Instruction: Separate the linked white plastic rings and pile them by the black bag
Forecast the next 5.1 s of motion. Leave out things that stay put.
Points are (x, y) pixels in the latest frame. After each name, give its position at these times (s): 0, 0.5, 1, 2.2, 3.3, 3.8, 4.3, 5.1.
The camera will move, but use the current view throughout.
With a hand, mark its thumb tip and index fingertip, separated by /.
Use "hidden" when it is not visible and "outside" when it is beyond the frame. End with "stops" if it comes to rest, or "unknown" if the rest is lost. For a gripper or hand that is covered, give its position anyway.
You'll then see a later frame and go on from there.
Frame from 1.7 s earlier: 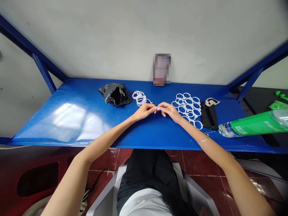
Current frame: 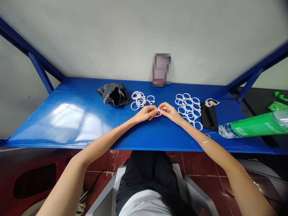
white plastic ring: (159, 112) (157, 110) (159, 109) (159, 108) (142, 95) (145, 92) stops
white plastic ring: hidden hidden hidden hidden (177, 101) (166, 106) (161, 110) (159, 111)
left hand: (160, 110)/(157, 115) (158, 109)/(153, 115) (160, 106)/(156, 113) (159, 106)/(154, 112) (144, 99)/(145, 97) (156, 109)/(160, 107) (159, 114)/(159, 115) (160, 107)/(155, 113)
right hand: (159, 111)/(159, 108) (157, 109)/(159, 114) (159, 106)/(164, 113) (161, 105)/(167, 111) (174, 104)/(169, 96) (164, 104)/(163, 97) (161, 106)/(160, 101) (158, 109)/(160, 111)

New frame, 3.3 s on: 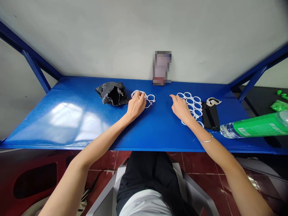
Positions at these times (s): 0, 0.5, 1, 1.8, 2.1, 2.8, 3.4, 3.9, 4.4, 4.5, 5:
white plastic ring: (177, 101) (166, 106) (161, 110) (159, 111) (159, 109) (157, 109) (154, 103) (144, 96) hidden hidden hidden
white plastic ring: (182, 102) (182, 102) (182, 102) (182, 102) (182, 102) (182, 102) (178, 104) (174, 106) (165, 108) (162, 110) (160, 106)
left hand: (144, 98)/(145, 96) (156, 109)/(160, 107) (160, 114)/(159, 115) (160, 107)/(155, 113) (159, 105)/(154, 111) (158, 105)/(151, 111) (156, 103)/(154, 108) (148, 100)/(148, 102) (157, 109)/(159, 105) (160, 113)/(161, 109) (158, 107)/(156, 109)
right hand: (175, 103)/(169, 95) (165, 104)/(164, 97) (162, 106)/(161, 101) (159, 109)/(160, 111) (159, 107)/(162, 109) (159, 105)/(165, 109) (166, 104)/(162, 101) (174, 110)/(171, 108) (164, 107)/(164, 105) (162, 109)/(163, 106) (161, 109)/(159, 105)

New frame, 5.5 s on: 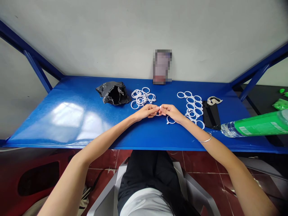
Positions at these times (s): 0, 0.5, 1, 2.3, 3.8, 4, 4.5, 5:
white plastic ring: (160, 110) (160, 111) (160, 111) (145, 97) hidden hidden hidden hidden
white plastic ring: (171, 119) (171, 119) (171, 119) (163, 116) (161, 110) stops
left hand: (161, 107)/(157, 114) (160, 108)/(155, 115) (159, 108)/(151, 114) (147, 99)/(149, 97) (162, 106)/(157, 112) (161, 107)/(155, 112) (160, 108)/(154, 113) (159, 106)/(154, 111)
right hand: (160, 108)/(160, 113) (160, 107)/(163, 112) (162, 107)/(164, 112) (163, 112)/(161, 113) (160, 103)/(166, 109) (161, 103)/(166, 110) (161, 104)/(167, 112) (162, 99)/(168, 110)

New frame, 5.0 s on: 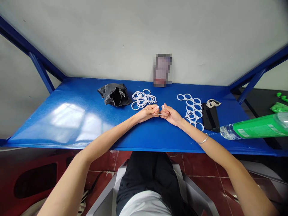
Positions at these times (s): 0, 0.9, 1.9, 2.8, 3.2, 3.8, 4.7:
white plastic ring: (160, 112) (147, 100) hidden hidden hidden hidden hidden
white plastic ring: (180, 97) (180, 98) (159, 111) (160, 113) (160, 114) (160, 111) (152, 100)
left hand: (159, 107)/(154, 113) (148, 101)/(149, 102) (161, 110)/(159, 114) (161, 109)/(158, 115) (161, 110)/(153, 115) (160, 107)/(153, 113) (152, 104)/(155, 102)
right hand: (162, 101)/(168, 111) (182, 101)/(178, 99) (160, 110)/(159, 110) (160, 109)/(161, 115) (161, 111)/(162, 115) (165, 108)/(166, 113) (180, 99)/(182, 93)

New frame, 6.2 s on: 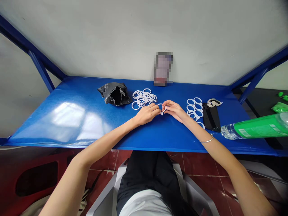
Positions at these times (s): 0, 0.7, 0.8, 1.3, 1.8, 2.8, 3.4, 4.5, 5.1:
white plastic ring: (161, 108) (161, 112) (161, 112) (161, 112) (161, 112) (158, 106) (146, 97) hidden hidden
white plastic ring: (191, 102) (191, 102) (191, 102) (191, 102) (191, 102) (191, 102) (190, 102) (162, 110) (161, 111)
left hand: (160, 113)/(160, 116) (163, 110)/(160, 115) (163, 110)/(159, 115) (162, 107)/(155, 114) (163, 110)/(153, 115) (160, 107)/(160, 111) (150, 100)/(150, 100) (161, 113)/(163, 109) (163, 112)/(158, 115)
right hand: (164, 107)/(163, 106) (161, 109)/(161, 113) (161, 108)/(162, 113) (161, 108)/(162, 114) (160, 109)/(166, 114) (165, 106)/(162, 104) (189, 99)/(189, 97) (162, 112)/(160, 112) (162, 112)/(159, 109)

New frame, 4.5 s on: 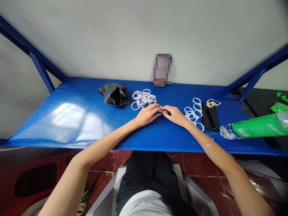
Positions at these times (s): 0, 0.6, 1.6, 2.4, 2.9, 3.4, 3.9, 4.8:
white plastic ring: (161, 110) (160, 111) (161, 112) (160, 112) (160, 112) (160, 112) (162, 111) (138, 95)
left hand: (160, 113)/(162, 109) (162, 113)/(157, 115) (162, 109)/(156, 115) (161, 109)/(158, 116) (161, 109)/(158, 116) (161, 108)/(151, 114) (162, 111)/(160, 117) (147, 98)/(146, 99)
right hand: (162, 112)/(159, 112) (161, 112)/(158, 109) (161, 108)/(162, 114) (161, 110)/(162, 114) (161, 110)/(162, 114) (164, 109)/(163, 114) (164, 108)/(163, 113) (197, 100)/(198, 101)

